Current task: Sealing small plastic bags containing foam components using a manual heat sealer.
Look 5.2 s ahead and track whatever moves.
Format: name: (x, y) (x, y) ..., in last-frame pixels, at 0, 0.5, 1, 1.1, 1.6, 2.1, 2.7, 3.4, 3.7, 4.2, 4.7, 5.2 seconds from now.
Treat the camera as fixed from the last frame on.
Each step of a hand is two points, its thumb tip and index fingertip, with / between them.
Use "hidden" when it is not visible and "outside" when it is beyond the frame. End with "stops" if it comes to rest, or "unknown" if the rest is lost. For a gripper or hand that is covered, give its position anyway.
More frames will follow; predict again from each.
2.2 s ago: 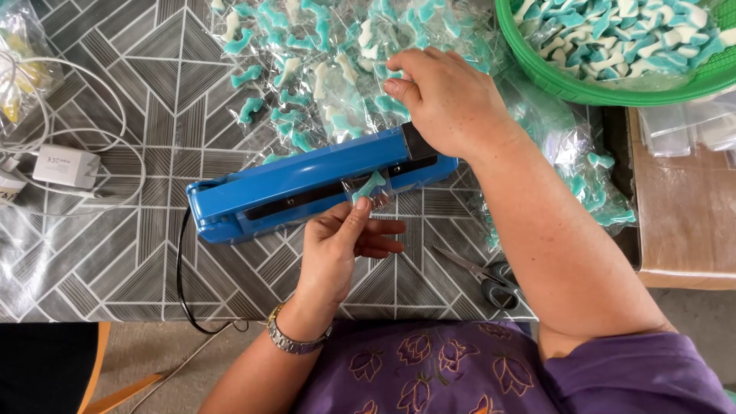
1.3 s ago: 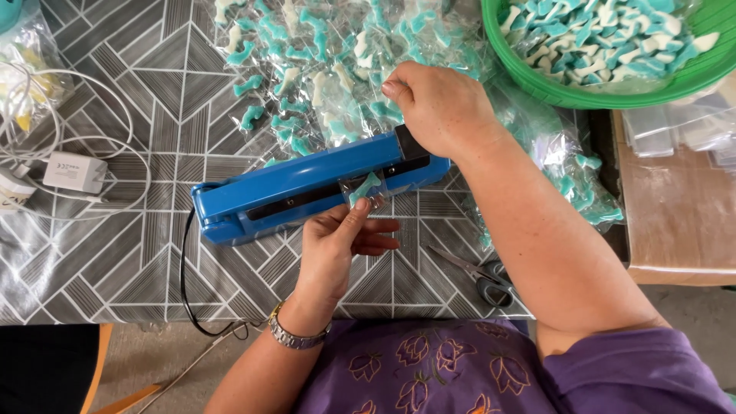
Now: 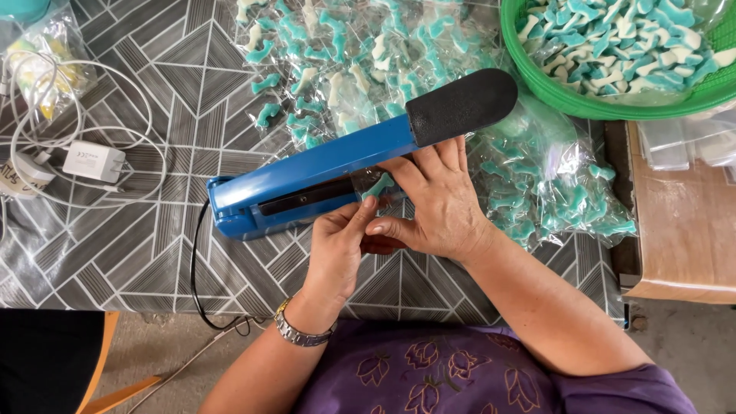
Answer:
blue heat sealer: (345, 169) (345, 169) (345, 169) (345, 169) (345, 169) (345, 169) (345, 169) (342, 172) (341, 178) (340, 180) stops
small clear packet with teal piece: (376, 185) (371, 195) (378, 182) (378, 174) (379, 185) (392, 211) (381, 213) (383, 207) (384, 205) (382, 201) (384, 198) (385, 209)
left hand: (374, 198)/(388, 212) (373, 200)/(385, 217) (379, 188)/(393, 200) (375, 178)/(391, 188) (379, 193)/(392, 194) (397, 224)/(401, 216) (352, 199)/(362, 206) (371, 210)/(383, 213) (371, 209)/(385, 219) (369, 206)/(383, 216) (377, 211)/(385, 209) (368, 233)/(399, 199)
right hand: (362, 235)/(374, 163) (341, 239)/(347, 171) (433, 180)/(427, 163) (445, 172)/(442, 161) (486, 182)/(475, 174) (412, 190)/(403, 187) (394, 181)/(391, 186) (360, 69)/outside (384, 96)/(403, 57) (388, 101)/(402, 60) (388, 104)/(395, 72) (393, 99)/(395, 79)

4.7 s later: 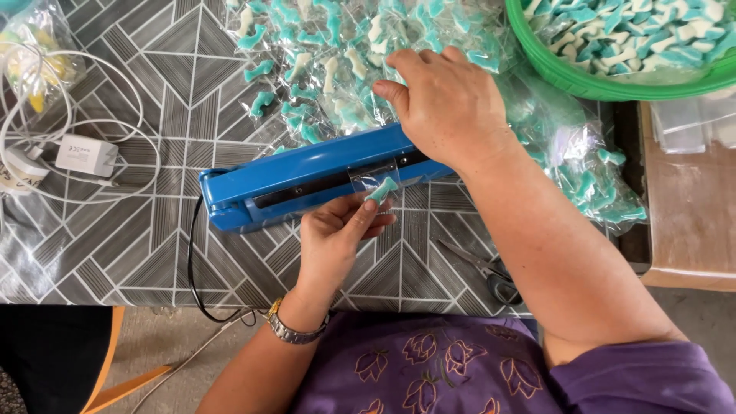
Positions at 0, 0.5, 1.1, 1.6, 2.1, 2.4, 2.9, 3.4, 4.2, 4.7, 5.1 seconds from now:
small clear packet with teal piece: (381, 190) (392, 223) (369, 195) (364, 192) (355, 261) (363, 260) (370, 230) (378, 213) (378, 247) (400, 220) (414, 211)
left hand: (374, 203)/(382, 201) (363, 227)/(396, 191) (360, 235)/(398, 184) (362, 231)/(401, 185) (364, 246)/(400, 192) (369, 252)/(403, 193) (368, 258)/(400, 191) (375, 254)/(399, 195) (361, 256)/(389, 197) (365, 193)/(367, 175) (365, 188)/(368, 166)
right hand: (383, 92)/(391, 57) (389, 85)/(391, 64) (387, 83)/(414, 105) (389, 85)/(411, 96) (384, 87)/(409, 101) (405, 66)/(434, 82) (414, 202)/(431, 138) (354, 232)/(362, 159) (403, 227)/(400, 162) (403, 202)/(397, 197) (406, 206)/(400, 204)

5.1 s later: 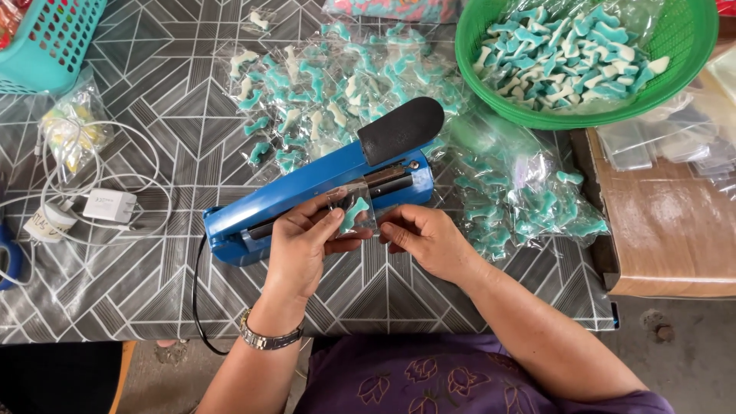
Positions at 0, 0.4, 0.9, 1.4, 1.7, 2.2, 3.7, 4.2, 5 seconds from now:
small clear packet with teal piece: (354, 213) (358, 211) (382, 230) (410, 273) stops
small clear plastic sleeve: hidden hidden hidden (380, 202) (380, 216) (397, 222) (424, 242) (421, 241) (417, 236)
teal and white foam piece: hidden hidden hidden hidden hidden hidden (459, 205) (448, 207) (423, 216)
left hand: (341, 211)/(345, 193) (342, 211)/(346, 192) (362, 234)/(352, 192) (382, 239)/(380, 240) (380, 229)/(379, 214) (400, 225)/(405, 217) (422, 233)/(425, 227) (420, 232)/(424, 225) (424, 238)/(416, 210)
right hand: (380, 225)/(375, 225) (378, 231)/(375, 232) (393, 207)/(377, 219) (388, 229)/(393, 233) (390, 248)/(397, 253) (578, 70)/(590, 56) (457, 214)/(452, 195) (448, 214)/(442, 192) (426, 215)/(412, 195)

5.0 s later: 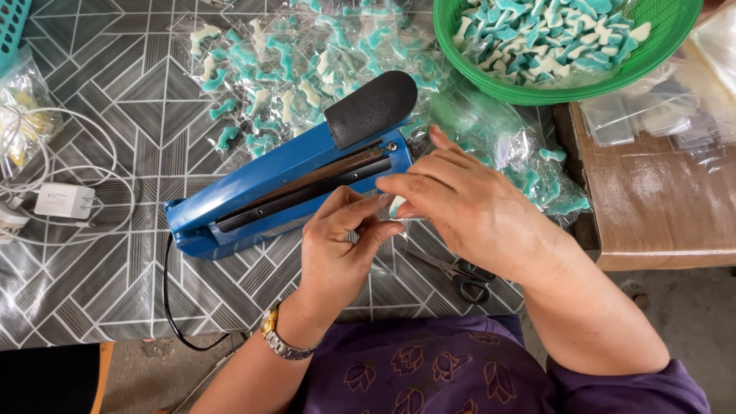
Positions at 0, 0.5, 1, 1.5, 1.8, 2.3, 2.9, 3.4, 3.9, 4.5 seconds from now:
small clear plastic sleeve: (393, 225) (391, 222) (394, 227) (388, 212) (386, 215) (383, 226) (375, 231) (395, 198) (403, 221) (401, 228)
teal and white foam piece: (398, 206) (395, 203) (394, 211) (389, 198) (383, 208) (393, 235) (380, 246) (384, 228) (375, 235) (392, 238)
left hand: (401, 227)/(392, 198) (390, 230)/(380, 195) (394, 230)/(381, 194) (389, 230)/(375, 190) (389, 229)/(373, 188) (388, 225)/(375, 209) (364, 223)/(326, 181) (395, 257)/(382, 237) (386, 243)/(379, 237) (395, 245)/(392, 235)
right hand: (401, 204)/(385, 184) (395, 185)/(394, 184) (394, 189)/(389, 197) (413, 187)/(396, 159) (400, 197)/(395, 191) (390, 210)/(398, 220) (377, 227)/(376, 221) (385, 222)/(387, 204) (392, 220)/(394, 218) (401, 226)/(393, 222)

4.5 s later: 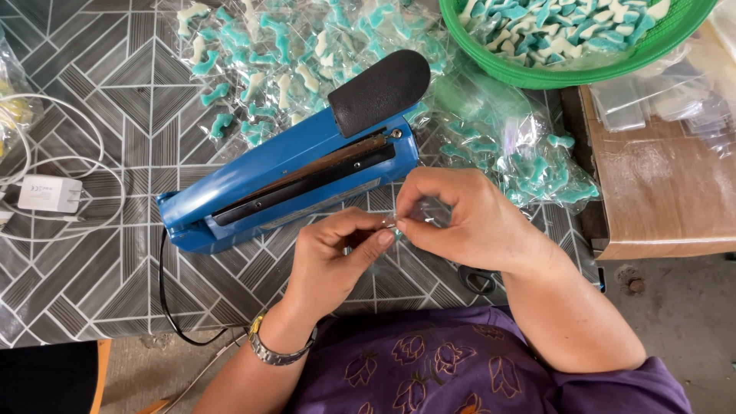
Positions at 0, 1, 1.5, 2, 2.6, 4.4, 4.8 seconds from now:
small clear plastic sleeve: (405, 221) (389, 226) (378, 213) (374, 197) (326, 185) stops
teal and white foam piece: (396, 231) (387, 234) (386, 231) (384, 229) (326, 188) (322, 178) (324, 178)
left hand: (399, 238)/(396, 228) (391, 243)/(381, 220) (383, 227)/(375, 228) (365, 222)/(345, 212) (329, 202)/(333, 215) (320, 199)/(334, 203) (322, 198)/(335, 202)
right hand: (405, 218)/(397, 215) (401, 232)/(400, 188) (388, 220)/(393, 176) (394, 205)/(404, 166) (338, 187)/(339, 165) unknown

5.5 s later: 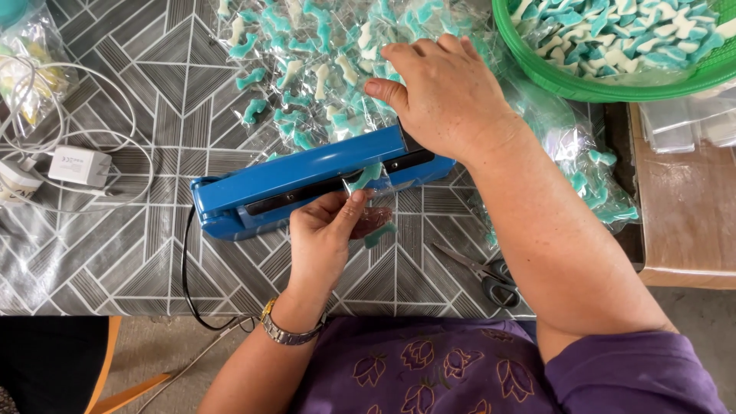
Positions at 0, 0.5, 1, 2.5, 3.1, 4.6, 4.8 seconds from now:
blue heat sealer: (327, 178) (327, 177) (326, 179) (325, 183) (331, 162) stops
left hand: (360, 196)/(372, 198) (371, 202)/(376, 207) (368, 195)/(375, 209) (371, 199)/(368, 219) (367, 196)/(375, 204) (367, 193)/(370, 204) (368, 183)/(373, 204)
right hand: (376, 90)/(383, 50) (376, 92)/(371, 55) (379, 89)/(376, 66) (381, 82)/(390, 81) (449, 158)/(458, 64) (360, 231)/(348, 169) (443, 171)/(404, 150)

